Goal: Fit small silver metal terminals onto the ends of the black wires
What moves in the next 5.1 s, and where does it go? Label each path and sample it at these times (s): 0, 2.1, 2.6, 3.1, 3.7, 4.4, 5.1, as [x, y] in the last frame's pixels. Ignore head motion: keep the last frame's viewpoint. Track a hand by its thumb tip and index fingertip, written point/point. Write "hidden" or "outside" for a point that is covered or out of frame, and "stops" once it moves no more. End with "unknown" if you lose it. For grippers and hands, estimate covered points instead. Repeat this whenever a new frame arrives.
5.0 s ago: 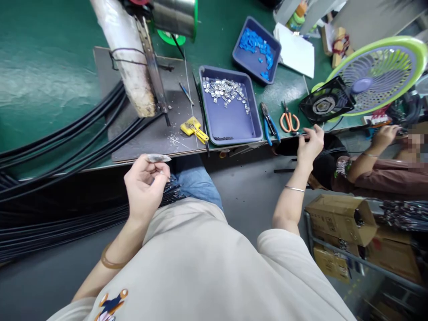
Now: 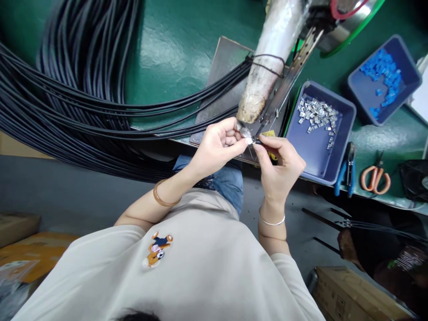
black cable with metal connector: [255, 141] outside hidden hidden hidden hidden hidden
black cable with stripped end: hidden hidden hidden [227, 119] [241, 176] [239, 163] [235, 164]
thin silver solder wire: [273, 120] [285, 100] [285, 100] [285, 100] [297, 153] [287, 111] [287, 110]
left hand: [256, 143]/[251, 135] [242, 204]/[239, 200] [235, 194]/[235, 192] [218, 125]/[218, 125] [248, 187]/[250, 183] [244, 168]/[237, 167] [246, 168]/[238, 169]
right hand: [256, 147]/[258, 139] outside unknown

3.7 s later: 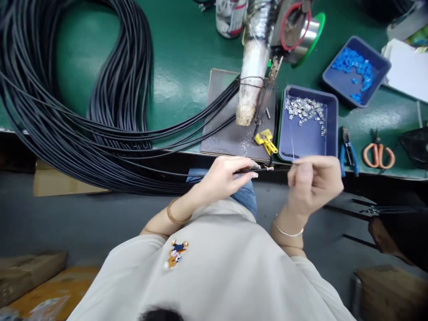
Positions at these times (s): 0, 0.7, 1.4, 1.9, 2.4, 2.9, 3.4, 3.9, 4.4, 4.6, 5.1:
black cable with stripped end: [249, 169] [245, 160] [242, 162] [243, 156] [239, 158] [261, 191] [237, 154] [244, 156] [245, 158] stops
thin silver solder wire: [292, 143] [276, 112] [276, 111] [277, 115] [306, 124] [293, 129] [292, 101] [298, 101] [273, 121] [268, 123] [264, 127]
left hand: [257, 177]/[258, 174] [250, 162]/[244, 163] [252, 162]/[246, 165] [247, 158]/[241, 160] [244, 159]/[240, 159] [265, 194]/[260, 199] [243, 154]/[238, 155] [249, 155]/[242, 161] [249, 156]/[241, 163] [249, 156]/[243, 164] [252, 159]/[242, 166]
right hand: [303, 165]/[293, 164] [253, 158]/[251, 159] [254, 158]/[253, 160] [247, 158]/[247, 156] [319, 150]/[315, 152] [288, 154]/[292, 155] [298, 148]/[298, 146] [305, 146]/[303, 139] [270, 158]/[267, 159] [260, 153]/[253, 156] [252, 155]/[249, 162]

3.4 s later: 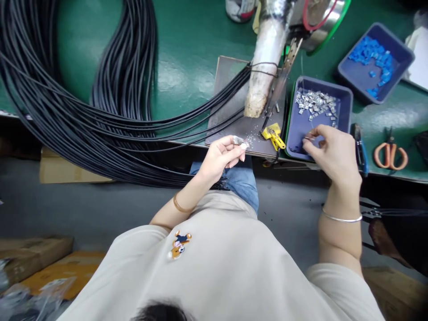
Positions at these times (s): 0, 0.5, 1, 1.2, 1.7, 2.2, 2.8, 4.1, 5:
black cable with stripped end: [243, 146] [251, 149] [251, 151] [253, 151] [252, 153] [248, 149] [253, 153] [254, 154] [254, 156]
thin silver solder wire: [303, 94] [310, 94] [284, 114] [279, 116] [273, 120] [272, 126] [280, 117] [276, 119] [275, 123]
left hand: [250, 147]/[244, 148] [256, 148]/[248, 154] [256, 149]/[247, 156] [257, 149]/[249, 157] [260, 152]/[248, 159] [252, 150]/[248, 153] [257, 157]/[258, 156] [261, 160]/[250, 159] [262, 162]/[250, 157]
right hand: [307, 143]/[307, 142] [314, 141]/[313, 134] [278, 152]/[274, 153] [268, 146]/[259, 149] [259, 148]/[255, 155] [265, 148]/[260, 149] [262, 153]/[259, 155] [261, 157]/[258, 159] [261, 159]/[259, 158]

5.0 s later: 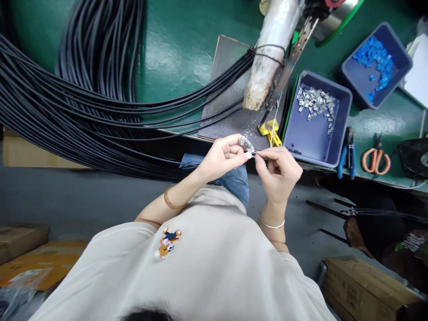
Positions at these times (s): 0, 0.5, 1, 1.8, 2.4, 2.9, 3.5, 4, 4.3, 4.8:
left hand: [258, 161]/[246, 154] [258, 162]/[245, 155] [257, 161]/[244, 165] [259, 163]/[247, 166] [257, 158]/[248, 158] [260, 160]/[249, 160] [257, 165]/[245, 159] [258, 158]/[254, 155] [259, 154]/[247, 154] [259, 162]/[245, 161]
right hand: [257, 156]/[255, 156] [256, 156]/[257, 158] [258, 156]/[256, 151] [270, 154]/[265, 157] [265, 158]/[259, 153] [277, 157]/[270, 149] [258, 158]/[257, 161] [284, 154]/[274, 149] [274, 157]/[267, 150] [260, 156]/[259, 159]

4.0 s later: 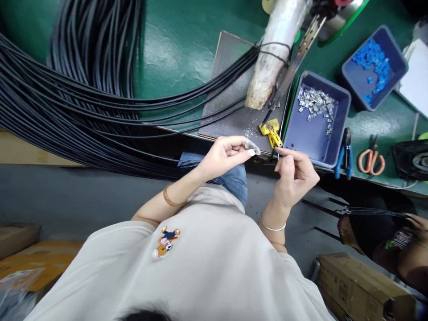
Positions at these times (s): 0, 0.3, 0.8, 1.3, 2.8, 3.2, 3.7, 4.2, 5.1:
black cable with stripped end: [255, 152] [252, 150] [254, 154] [253, 155] [254, 155] [263, 198] [241, 131] [249, 141] [255, 134]
thin silver solder wire: [284, 120] [282, 121] [285, 121] [285, 123] [294, 119] [323, 92] [306, 78] [307, 97] hidden
small silver metal terminal: hidden hidden hidden hidden hidden hidden [310, 117] [304, 140] [260, 134]
left hand: [259, 157]/[255, 154] [260, 153]/[248, 153] [261, 162]/[246, 160] [259, 164]/[246, 159] [255, 157]/[250, 160] [267, 201]/[259, 205] [246, 131]/[239, 135] [254, 144]/[246, 148] [257, 135]/[251, 142]
right hand: [285, 154]/[275, 149] [275, 156]/[268, 149] [261, 156]/[260, 158] [263, 158]/[261, 156] [294, 163]/[289, 151] [323, 140]/[327, 140] [311, 121]/[313, 123] [308, 129]/[313, 135] [263, 144]/[265, 145]

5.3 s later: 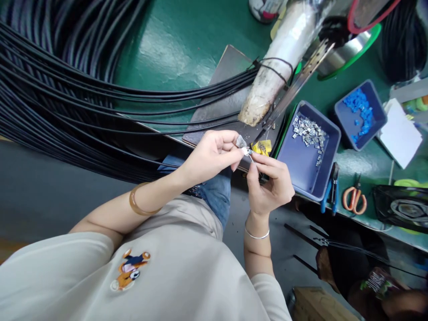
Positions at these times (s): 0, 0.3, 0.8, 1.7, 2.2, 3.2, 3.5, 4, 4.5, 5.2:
right hand: [251, 165]/[253, 165] [252, 163]/[253, 165] [255, 156]/[254, 159] [254, 157]/[256, 160] [254, 156]/[257, 156] [253, 155]/[255, 155] stops

